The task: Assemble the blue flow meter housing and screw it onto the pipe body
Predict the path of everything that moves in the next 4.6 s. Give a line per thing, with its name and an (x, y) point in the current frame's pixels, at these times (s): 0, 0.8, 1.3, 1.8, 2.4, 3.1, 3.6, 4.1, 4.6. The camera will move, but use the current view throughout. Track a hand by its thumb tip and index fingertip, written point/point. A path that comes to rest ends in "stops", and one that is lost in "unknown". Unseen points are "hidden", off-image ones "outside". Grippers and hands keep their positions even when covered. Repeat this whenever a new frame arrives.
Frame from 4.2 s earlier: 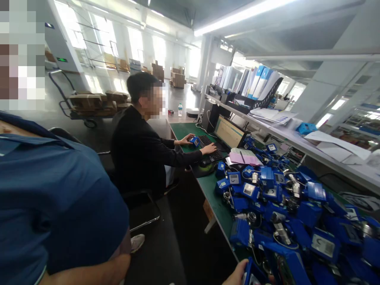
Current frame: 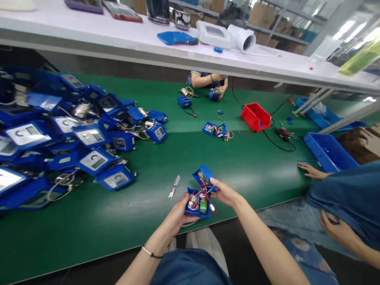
blue flow meter with wired cover and metal pipe body: (201, 196) (204, 185) (205, 182) (207, 179) (205, 175) (206, 176) stops
left hand: (190, 193)/(194, 195) (196, 181)/(201, 187) (194, 187)/(198, 179) (203, 176)/(204, 177) (213, 178)/(211, 174) (213, 176)/(215, 177) (214, 178)/(215, 181) (212, 182)/(215, 182) (213, 181)/(213, 183)
right hand: (210, 180)/(204, 181) (210, 169)/(206, 176) (211, 167)/(209, 175) (217, 178)/(219, 180) (212, 171)/(213, 176) (217, 165)/(217, 168) (218, 171)/(218, 177) (215, 178)/(216, 185) (216, 176)/(216, 183)

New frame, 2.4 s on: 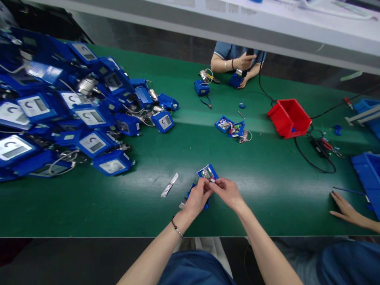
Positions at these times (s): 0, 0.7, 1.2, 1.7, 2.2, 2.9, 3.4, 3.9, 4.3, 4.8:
left hand: (212, 191)/(211, 186) (213, 187)/(216, 190) (213, 191)/(215, 193) (210, 193)/(214, 195) (213, 192)/(212, 195) (207, 191)/(212, 187) (193, 189)/(191, 191) (199, 191)/(196, 193) stops
right hand: (212, 183)/(213, 188) (220, 178)/(220, 179) (220, 185)/(219, 191) (215, 190)/(215, 198) (217, 189)/(216, 196) (213, 195)/(212, 199) (209, 186)/(207, 191) (206, 188)/(204, 187) (206, 189)/(204, 188) (211, 193)/(209, 194)

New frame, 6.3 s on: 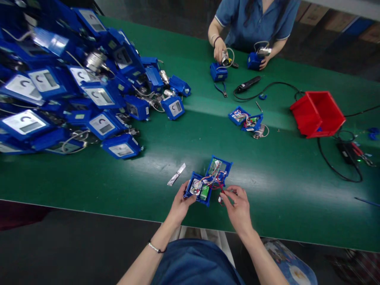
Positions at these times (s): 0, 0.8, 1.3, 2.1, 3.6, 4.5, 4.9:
blue flow meter with wired cover and metal pipe body: (205, 184) (210, 182) (216, 183) (211, 172) (210, 171) (211, 177) (211, 176)
left hand: (198, 195)/(193, 182) (201, 188)/(202, 183) (218, 185)/(219, 186) (211, 184)/(213, 182) (213, 186)/(214, 185) (216, 193)/(218, 195) (218, 191)/(219, 191)
right hand: (223, 195)/(221, 193) (216, 192)/(213, 195) (217, 188)/(216, 192) (215, 185)/(212, 180) (217, 189)/(214, 180) (226, 195)/(221, 195) (223, 200)/(219, 197)

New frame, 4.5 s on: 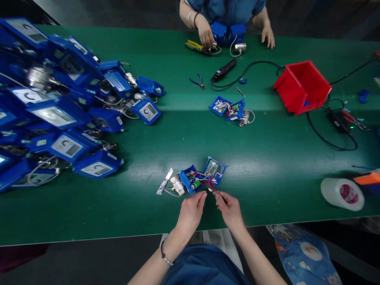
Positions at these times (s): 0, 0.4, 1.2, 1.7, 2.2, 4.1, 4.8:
left hand: (205, 194)/(208, 196) (208, 191)/(209, 191) (206, 193)/(207, 203) (206, 193)/(209, 202) (208, 184)/(212, 190) unknown
right hand: (217, 194)/(212, 194) (214, 199)/(210, 197) (208, 190)/(203, 194) (212, 192)/(209, 191) (220, 199)/(213, 201) (216, 201)/(208, 195) (205, 193)/(199, 192)

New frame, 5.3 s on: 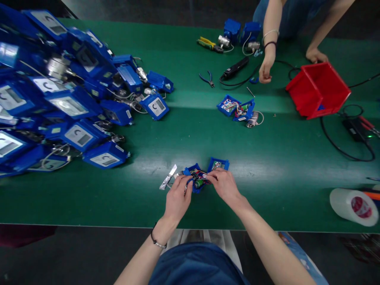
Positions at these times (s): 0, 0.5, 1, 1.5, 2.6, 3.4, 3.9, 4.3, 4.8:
left hand: (192, 183)/(194, 178) (201, 193)/(202, 182) (201, 188)/(206, 178) (204, 187)/(205, 180) (205, 184)/(207, 179) (204, 184)/(206, 177) (202, 183)/(206, 181) (202, 189)/(205, 180) (202, 187)/(205, 180)
right hand: (207, 177)/(206, 179) (206, 176)/(205, 178) (209, 177)/(204, 176) (235, 175)/(230, 171) (216, 177)/(219, 155) (214, 184)/(213, 154) (218, 189)/(211, 162) (216, 190)/(212, 163) (215, 195)/(210, 167)

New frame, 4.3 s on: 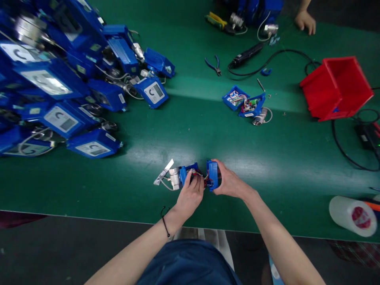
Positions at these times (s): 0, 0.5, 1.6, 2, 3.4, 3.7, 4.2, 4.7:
blue flow meter with wired cover and metal pipe body: (198, 175) (197, 179) (190, 179) (188, 177) (191, 190) (196, 195) (199, 205) (200, 206)
left hand: (200, 188)/(203, 178) (200, 186)/(203, 179) (187, 188)/(182, 163) (193, 187)/(185, 168) (186, 193)/(175, 185) (190, 204)/(180, 194) (195, 208)/(197, 194) (202, 207)/(200, 194)
right hand: (215, 191)/(212, 161) (213, 196)/(210, 166) (194, 194)/(194, 165) (192, 192)/(193, 166) (196, 203)/(211, 179) (204, 194)/(210, 182) (203, 210)/(210, 185) (209, 216)/(204, 193)

